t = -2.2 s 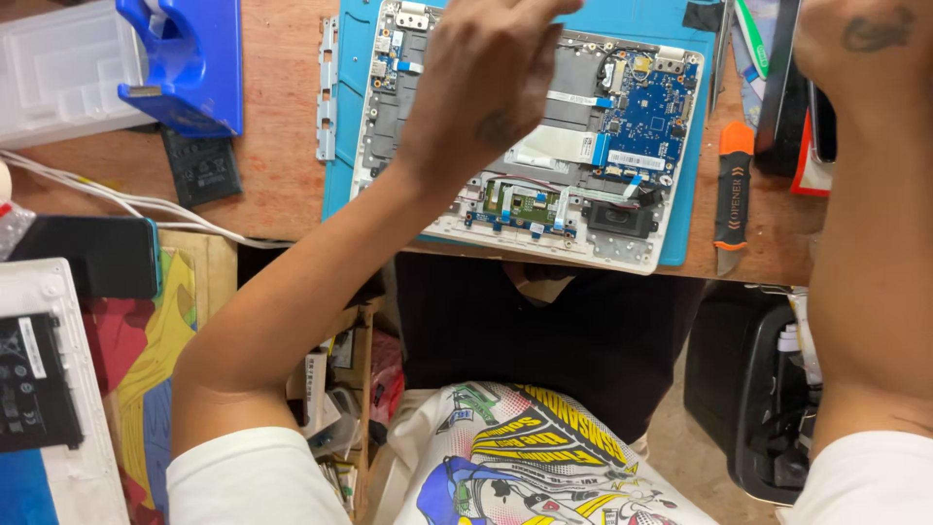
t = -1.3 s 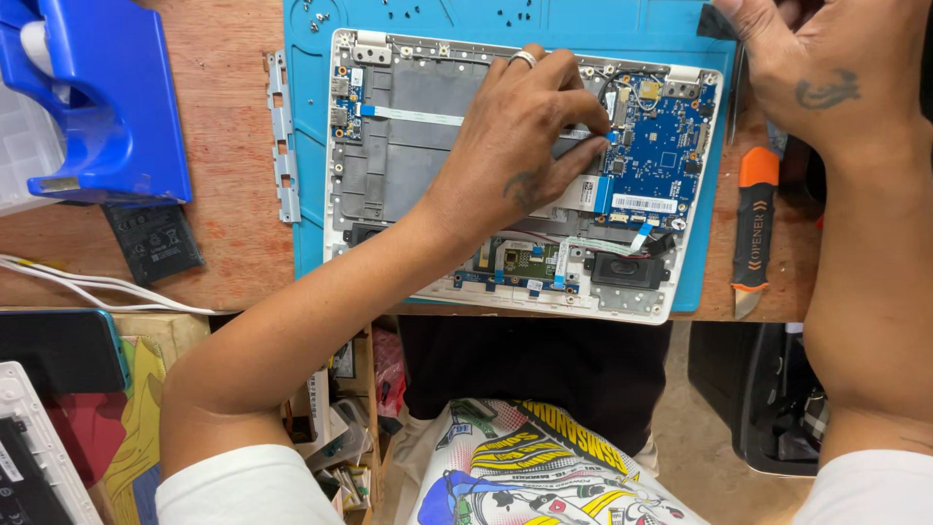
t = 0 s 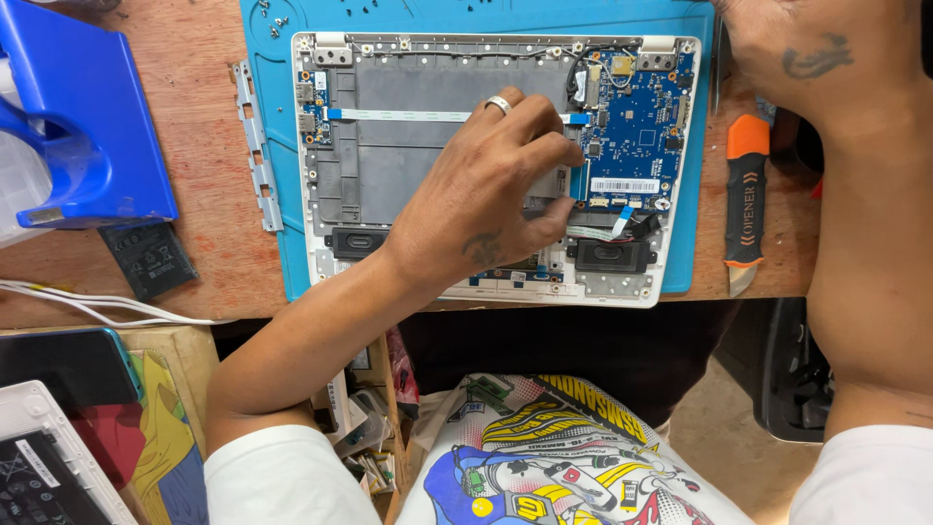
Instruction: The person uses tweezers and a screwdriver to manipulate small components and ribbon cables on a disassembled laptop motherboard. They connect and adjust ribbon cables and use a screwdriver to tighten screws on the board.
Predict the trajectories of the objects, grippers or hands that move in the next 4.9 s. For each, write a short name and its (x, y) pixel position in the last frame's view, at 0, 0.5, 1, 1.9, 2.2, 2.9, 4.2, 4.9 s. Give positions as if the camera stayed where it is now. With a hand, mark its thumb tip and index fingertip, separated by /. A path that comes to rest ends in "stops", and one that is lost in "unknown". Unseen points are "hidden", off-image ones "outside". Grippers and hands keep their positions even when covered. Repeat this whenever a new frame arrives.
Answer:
long narrow white ribbon cable with blue ends: (437, 115) (437, 115) (437, 115) (437, 115) (437, 115) (437, 115) (437, 115) (414, 117)
left hand: (566, 201)/(570, 163) (566, 197)/(575, 164) (564, 197)/(567, 164) (565, 199)/(581, 151) (566, 204)/(561, 166) (568, 204)/(569, 167) (568, 204)/(563, 169) (564, 137)/(555, 123)
right hand: outside/(743, 30) outside/(745, 34) outside/(744, 38) outside/(745, 45) (717, 4)/(741, 51) (602, 186)/(604, 153) (596, 183)/(611, 156) (632, 98)/(645, 84)

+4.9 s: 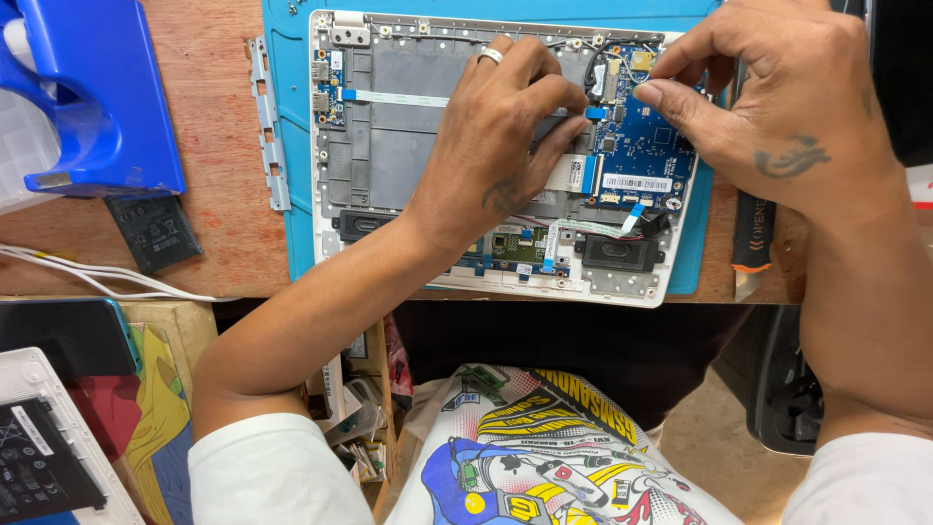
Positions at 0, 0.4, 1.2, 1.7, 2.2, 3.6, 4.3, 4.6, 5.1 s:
left hand: (584, 125)/(576, 110) (581, 130)/(575, 115) (574, 129)/(567, 110) (568, 100)/(565, 75) (566, 100)/(562, 64) (587, 120)/(577, 108) stops
right hand: (656, 87)/(671, 73) (650, 97)/(665, 75) (647, 104)/(658, 79) (631, 113)/(649, 97) (621, 120)/(657, 122) (618, 118)/(653, 107) (628, 109)/(649, 97) (622, 104)/(646, 90) (622, 111)/(649, 102)

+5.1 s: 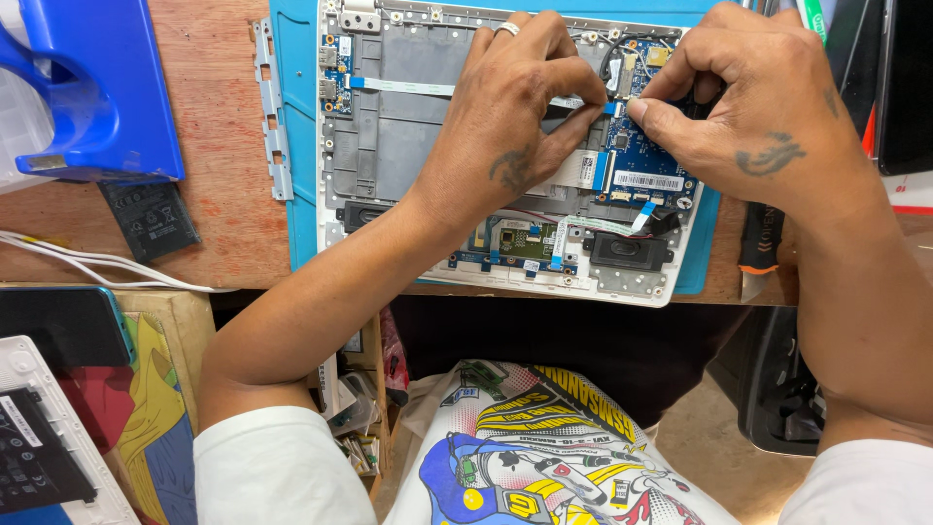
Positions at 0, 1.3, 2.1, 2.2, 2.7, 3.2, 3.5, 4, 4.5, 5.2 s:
right hand: (635, 108)/(663, 99) (634, 108)/(662, 104) (637, 110)/(660, 103) (637, 110)/(660, 103) (636, 104)/(659, 97) (636, 109)/(659, 100) (637, 108)/(654, 96) (633, 105)/(649, 85) (669, 123)/(657, 102) (672, 146)/(634, 120)

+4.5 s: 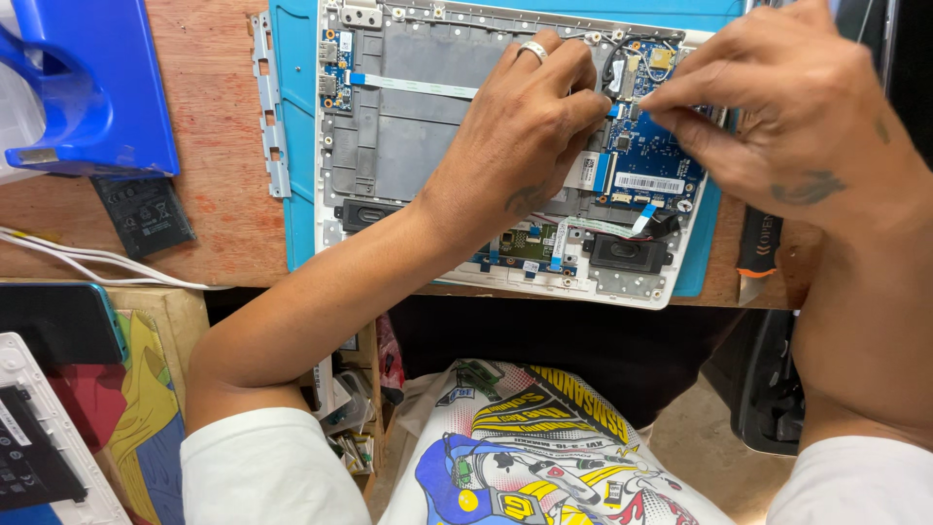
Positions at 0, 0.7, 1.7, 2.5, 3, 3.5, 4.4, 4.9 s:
long narrow white ribbon cable with blue ends: (448, 90) (446, 89) (437, 88) (441, 85) (470, 73) stops
short bent white ribbon cable with blue tip: (641, 222) (641, 222) (641, 222) (641, 222) (632, 207) (624, 194) hidden hidden
left hand: (600, 127)/(599, 117) (598, 125)/(596, 115) (595, 103)/(592, 93) (600, 109)/(601, 103) (623, 231)/(605, 215) (621, 223)/(602, 193) (600, 203)/(624, 174) (608, 225)/(631, 172)
right hand: (674, 126)/(663, 104) (676, 149)/(638, 122) (673, 144)/(640, 127) unknown

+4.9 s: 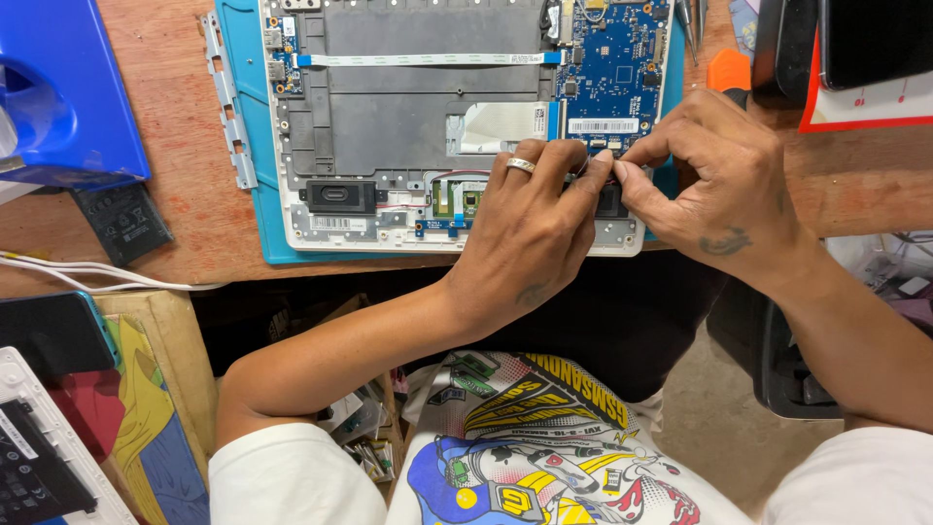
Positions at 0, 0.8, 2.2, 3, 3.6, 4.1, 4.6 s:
left hand: (585, 210)/(603, 154) (573, 230)/(607, 151) (606, 163)/(601, 154) (606, 168)/(602, 115) (592, 199)/(580, 173) (592, 202)/(577, 182) (595, 203)/(589, 186)
right hand: (621, 167)/(638, 158) (637, 164)/(646, 146) (622, 164)/(633, 146) (626, 147)/(635, 132) (620, 175)/(642, 157) (608, 154)/(622, 134) (608, 154)/(598, 136)

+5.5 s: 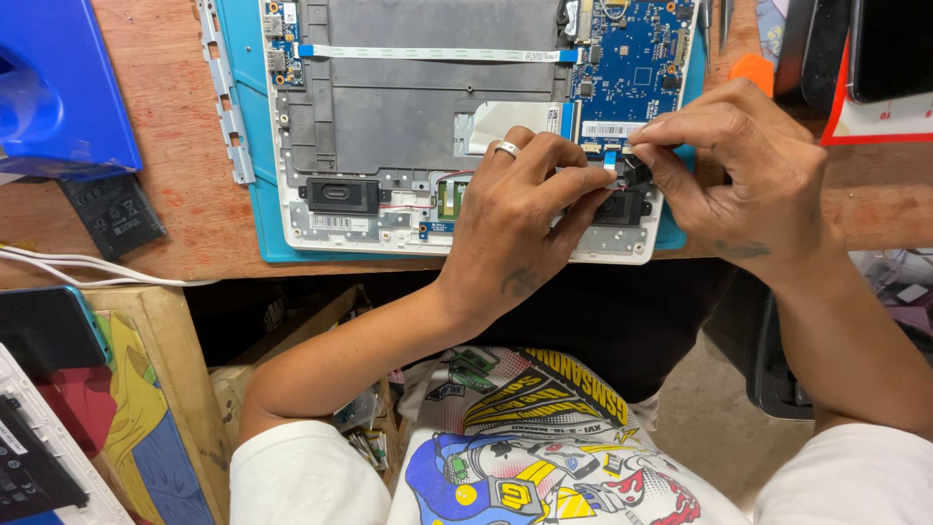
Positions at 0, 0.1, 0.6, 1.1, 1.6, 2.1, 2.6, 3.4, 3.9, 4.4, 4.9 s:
right hand: (632, 140)/(658, 129) (629, 145)/(654, 131) (622, 176)/(651, 155) (621, 183)/(649, 164) (626, 185)/(651, 162) (619, 177)/(647, 163) (619, 175)/(640, 168) (616, 185)/(633, 179) (617, 183)/(636, 177) (617, 187)/(635, 182) (614, 192)/(640, 181)

